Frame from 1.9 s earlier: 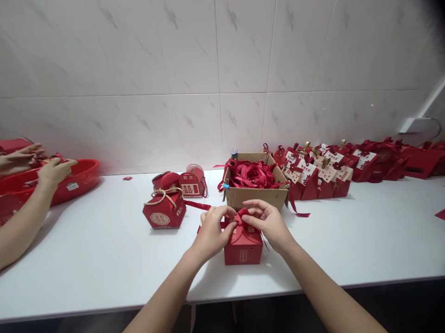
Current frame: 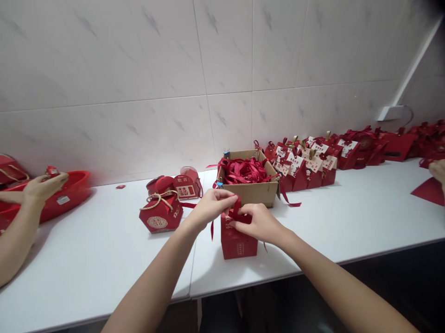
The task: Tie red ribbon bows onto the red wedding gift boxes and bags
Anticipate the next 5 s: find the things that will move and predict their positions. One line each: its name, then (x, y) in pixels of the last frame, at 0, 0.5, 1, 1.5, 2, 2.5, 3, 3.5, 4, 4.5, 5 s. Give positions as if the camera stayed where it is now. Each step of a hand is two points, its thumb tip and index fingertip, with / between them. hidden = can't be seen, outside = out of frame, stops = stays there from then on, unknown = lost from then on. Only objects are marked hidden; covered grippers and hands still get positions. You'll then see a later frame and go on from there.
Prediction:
red satin ribbon: (235, 210) (238, 209) (237, 209) (236, 212) (235, 213) (234, 213) (233, 217) stops
left hand: (239, 198)/(239, 205) (233, 215)/(230, 217) (233, 215)/(235, 215) (232, 215)/(235, 215) (229, 213)/(233, 215) (234, 218)/(234, 214) (231, 216)/(233, 215) (228, 217)/(233, 215) (229, 217)/(232, 215) (225, 215)/(232, 211) (222, 210)/(233, 209)
right hand: (234, 222)/(234, 227) (239, 214)/(236, 220) (240, 214)/(236, 209) (238, 219)/(234, 219) (235, 215)/(235, 224) (235, 210)/(232, 216) (243, 214)/(238, 213) (239, 217)/(227, 208) (239, 211)/(234, 219) (241, 216)/(229, 222) (237, 222)/(230, 228)

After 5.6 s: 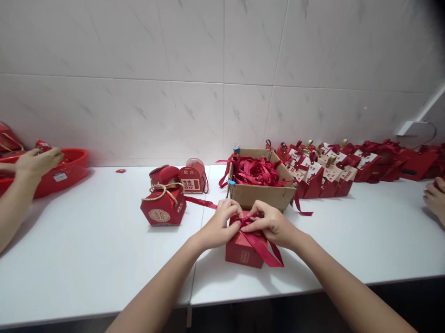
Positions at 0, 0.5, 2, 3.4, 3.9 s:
left hand: (238, 223)/(240, 225) (238, 216)/(240, 225) (251, 218)/(227, 223) (247, 213)/(230, 224) (250, 221)/(230, 224)
right hand: (250, 226)/(242, 232) (252, 225)/(243, 235) (260, 214)/(254, 218) (266, 208)/(264, 209) (270, 236)/(283, 248)

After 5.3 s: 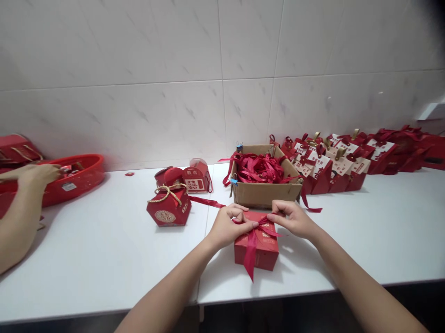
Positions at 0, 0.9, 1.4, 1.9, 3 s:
red square gift box: (256, 243) (257, 241) (321, 229) hidden (363, 190)
red satin ribbon: (258, 225) (255, 224) (323, 213) hidden (364, 179)
left hand: (256, 224)/(231, 224) (220, 191)/(229, 203) (232, 199)/(240, 210) (243, 203)/(249, 217) (193, 193)/(158, 184)
right hand: (266, 214)/(281, 219) (269, 269)/(280, 205) (313, 247)/(330, 211) unknown

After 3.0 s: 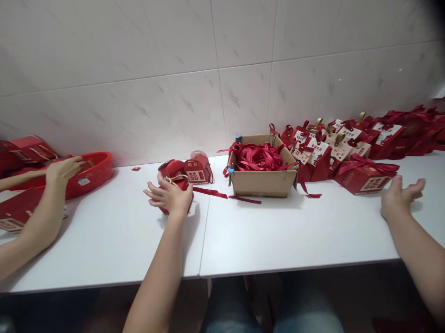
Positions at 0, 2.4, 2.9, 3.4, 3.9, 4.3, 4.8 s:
red gift box with gold rope handles: (174, 191) (234, 213) (235, 215) (240, 213) (247, 206) stops
red satin ribbon: hidden hidden hidden hidden hidden (258, 147) (278, 127)
left hand: (193, 183)/(160, 176) (235, 197)/(237, 195) (239, 202)/(241, 205) (237, 200)/(244, 202) (232, 205)/(236, 189) (232, 204)/(236, 190) (231, 201)/(233, 187)
right hand: (387, 182)/(419, 179) (320, 199)/(313, 194) (254, 217)/(253, 218) (254, 159)/(253, 162) (254, 178)/(249, 177) (263, 145)/(256, 144) (277, 126)/(276, 130)

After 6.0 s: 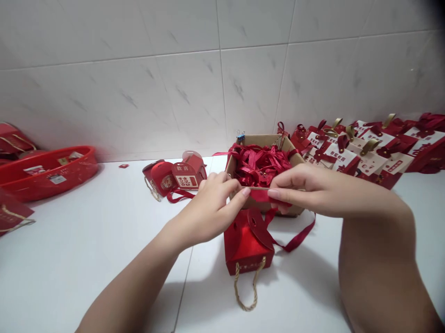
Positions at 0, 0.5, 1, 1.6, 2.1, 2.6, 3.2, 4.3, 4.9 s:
red gift box with gold rope handles: (248, 242) (249, 244) (250, 244) (249, 242) (251, 243) (248, 248) (246, 250) (226, 263) (226, 263)
red satin ribbon: (270, 215) (270, 226) (271, 225) (264, 229) (272, 229) (277, 249) (275, 249) (222, 239) (210, 248)
left hand: (250, 192)/(244, 208) (248, 219)/(247, 225) (249, 225)/(257, 227) (241, 198)/(244, 205) (235, 237)/(237, 216) (224, 225)/(234, 204) (223, 216)/(231, 217) (164, 167)/(167, 175) (100, 172)/(106, 177)
right hand: (268, 200)/(289, 214) (270, 219)/(291, 229) (267, 218)/(283, 228) (250, 203)/(258, 205) (268, 177)/(278, 183) (237, 213)/(257, 220) (231, 211)/(252, 219) (284, 245)/(279, 237) (266, 185)/(284, 202)

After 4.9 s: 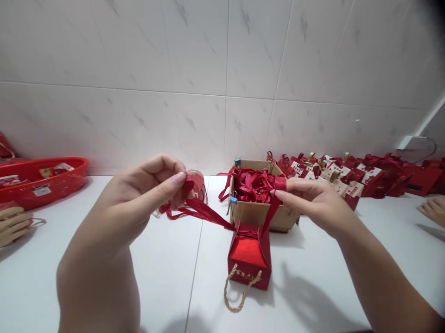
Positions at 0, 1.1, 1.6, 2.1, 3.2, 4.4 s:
red satin ribbon: (248, 232) (249, 226) (251, 228) (253, 229) (246, 228) (246, 214)
left hand: (187, 178)/(188, 182) (234, 156)/(235, 151) (242, 159)/(230, 159) (260, 172)/(245, 165) (239, 183)/(241, 168) (215, 189)/(208, 175)
right hand: (276, 195)/(287, 207) (265, 166)/(263, 160) (274, 163)/(275, 159) (260, 174)/(252, 169) (259, 186)/(263, 202) (283, 188)/(278, 194)

